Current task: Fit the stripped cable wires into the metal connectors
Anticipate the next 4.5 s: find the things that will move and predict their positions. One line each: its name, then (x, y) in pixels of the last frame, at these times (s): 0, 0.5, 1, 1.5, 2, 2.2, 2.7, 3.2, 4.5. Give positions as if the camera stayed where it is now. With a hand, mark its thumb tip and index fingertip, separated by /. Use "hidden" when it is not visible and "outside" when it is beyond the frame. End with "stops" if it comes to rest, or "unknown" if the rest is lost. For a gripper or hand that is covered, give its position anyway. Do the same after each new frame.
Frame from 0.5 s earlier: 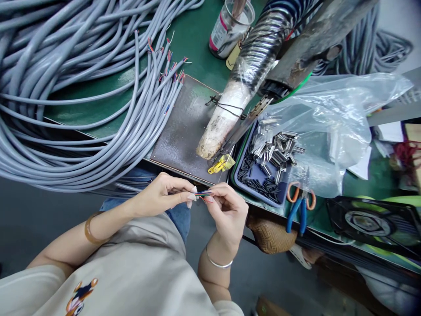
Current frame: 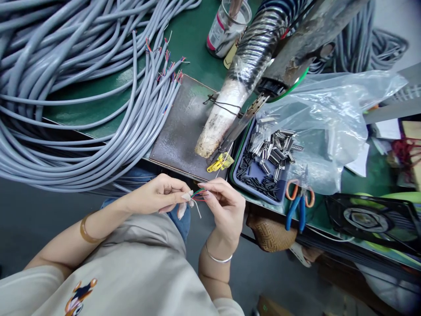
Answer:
grey cable with stripped coloured wires: (193, 196) (191, 196) (193, 189) (194, 191) (190, 197) (192, 194) (192, 185) (177, 270) (188, 178)
thin silver solder wire: (224, 161) (224, 161) (225, 163) (227, 161) (224, 163) (225, 162) (226, 170) hidden (292, 162)
left hand: (197, 196)/(189, 208) (198, 196)/(187, 205) (200, 192)/(190, 193) (199, 198)/(190, 195) (195, 197)/(196, 197) (197, 196)/(200, 198) (201, 188)/(191, 188) (184, 279)/(175, 282) (203, 186)/(186, 181)
right hand: (201, 189)/(196, 186) (199, 191)/(196, 193) (202, 188)/(200, 192) (204, 188)/(202, 193) (202, 189)/(202, 198) (204, 188)/(204, 196) (198, 192)/(197, 195) (305, 205)/(318, 192) (343, 206)/(341, 211)

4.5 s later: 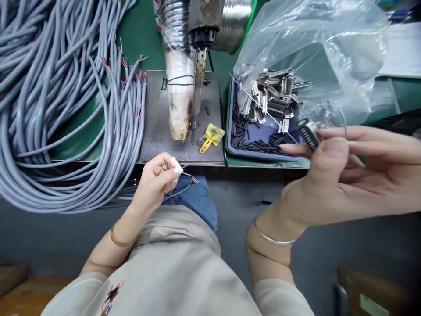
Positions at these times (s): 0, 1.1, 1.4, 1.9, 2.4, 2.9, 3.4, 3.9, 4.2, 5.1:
grey cable with stripped coloured wires: (172, 167) (181, 163) (183, 156) (182, 153) stops
metal multi-pin connector: (309, 137) (198, 156) (200, 153) (202, 151) stops
thin silver solder wire: (263, 108) (209, 136) hidden hidden hidden hidden hidden hidden hidden hidden
left hand: (187, 169)/(174, 170) (191, 164)/(182, 166) (190, 156)/(183, 161) (190, 152)/(181, 158) (190, 152)/(182, 158) (193, 150)/(182, 158) (194, 152)/(183, 158) (191, 151)/(181, 157) (193, 152)/(182, 158) (188, 150)/(184, 156)
right hand: (337, 133)/(338, 139) (203, 169)/(203, 170) (202, 164)/(204, 168) (202, 160)/(204, 163) (202, 159)/(204, 161) (201, 159)/(203, 161) (201, 159)/(203, 162) (199, 157)/(199, 158) (200, 160)/(202, 163) (201, 158)/(202, 161)

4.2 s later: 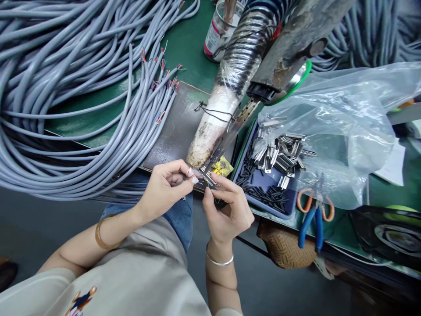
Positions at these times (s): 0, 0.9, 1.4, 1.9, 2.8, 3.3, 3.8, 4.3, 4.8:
grey cable with stripped coloured wires: (191, 176) (190, 176) (188, 176) (194, 187) (192, 176) (191, 179) (190, 182) stops
metal multi-pin connector: (208, 179) (208, 179) (204, 177) (204, 192) (208, 178) stops
left hand: (204, 182)/(190, 182) (200, 179)/(193, 181) (202, 181)/(193, 183) (202, 196)/(193, 193) (202, 181)/(189, 183) (200, 182)/(193, 185) (200, 186)/(193, 187) (194, 184)/(193, 188) (194, 184)/(195, 188)

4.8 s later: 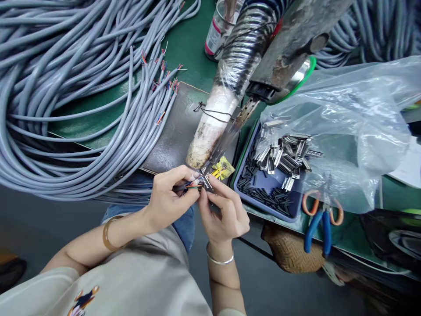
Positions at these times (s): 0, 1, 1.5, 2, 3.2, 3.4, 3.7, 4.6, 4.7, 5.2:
metal multi-pin connector: (205, 181) (205, 178) (204, 181) (200, 199) (195, 193) (195, 192) (199, 186) (206, 175) (207, 177) (205, 179)
thin silver solder wire: hidden hidden hidden (225, 182) (235, 180) (222, 182) (222, 167) (226, 159) (225, 160) (229, 163)
left hand: (193, 185)/(194, 189) (195, 181)/(194, 186) (193, 184)/(193, 189) (195, 196)/(189, 199) (195, 199)/(184, 196) (194, 192)/(182, 190) (197, 193)/(183, 193) (196, 179)/(191, 185) (196, 179)/(191, 184) (197, 187)/(192, 189)
right hand: (200, 188)/(202, 195) (202, 182)/(203, 188) (199, 187)/(199, 193) (235, 210)/(231, 211) (237, 217)/(238, 210) (225, 210)/(234, 211) (200, 197)/(201, 201) (203, 184)/(206, 189) (203, 185)/(205, 191) (206, 188)/(209, 196)

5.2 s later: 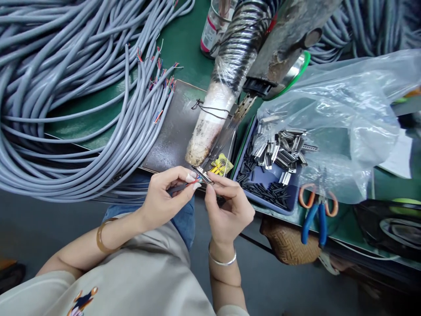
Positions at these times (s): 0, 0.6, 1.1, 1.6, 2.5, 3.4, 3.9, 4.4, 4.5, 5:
grey cable with stripped coloured wires: (191, 180) (190, 176) (189, 180) (187, 191) (184, 190) (189, 179) (189, 177) stops
metal multi-pin connector: (205, 176) (205, 172) (203, 176) (200, 187) (196, 181) (196, 174) (203, 172) stops
thin silver solder wire: (228, 160) (224, 157) (224, 164) (235, 169) (225, 179) (222, 168) (223, 159) stops
left hand: (197, 184)/(192, 186) (197, 177)/(194, 183) (197, 182)/(193, 183) (193, 199)/(198, 196) (191, 198)/(193, 194) (193, 185)/(187, 185) (193, 178)/(189, 183) stops
right hand: (206, 185)/(209, 193) (204, 180)/(204, 184) (202, 185)/(205, 191) (224, 197)/(223, 191) (202, 197)/(199, 198) (204, 189)/(205, 192) (205, 183)/(208, 187) stops

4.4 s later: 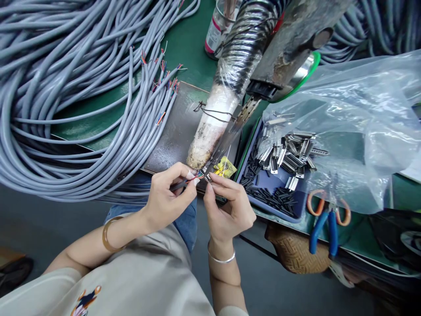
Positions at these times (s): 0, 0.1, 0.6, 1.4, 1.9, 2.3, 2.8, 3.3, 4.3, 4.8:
grey cable with stripped coloured wires: (191, 179) (191, 179) (191, 177) (192, 180) (191, 180) (193, 185) (193, 207) (192, 194) (193, 183) (192, 179)
metal multi-pin connector: (206, 175) (205, 175) (204, 176) (204, 176) (205, 175) (206, 185) (209, 204) (201, 192) (203, 181) (203, 178)
thin silver solder wire: (226, 161) (225, 161) (226, 162) (226, 162) (222, 163) (221, 169) (218, 171) (230, 175) (233, 166) (226, 169)
left hand: (196, 180)/(190, 185) (196, 180)/(189, 185) (197, 181)/(190, 184) (197, 184)/(193, 187) (196, 182)/(193, 186) (202, 194)/(192, 194) (196, 214)/(197, 218) (196, 203)/(188, 199) (199, 190)/(191, 189) (198, 184)/(188, 184)
right hand: (206, 185)/(208, 189) (207, 185)/(209, 189) (206, 184)/(209, 189) (206, 186)/(207, 191) (203, 184)/(204, 188) (207, 198)/(210, 204) (211, 193)/(215, 201) (238, 209)/(247, 205) (218, 192)/(222, 197) (204, 191)/(207, 195)

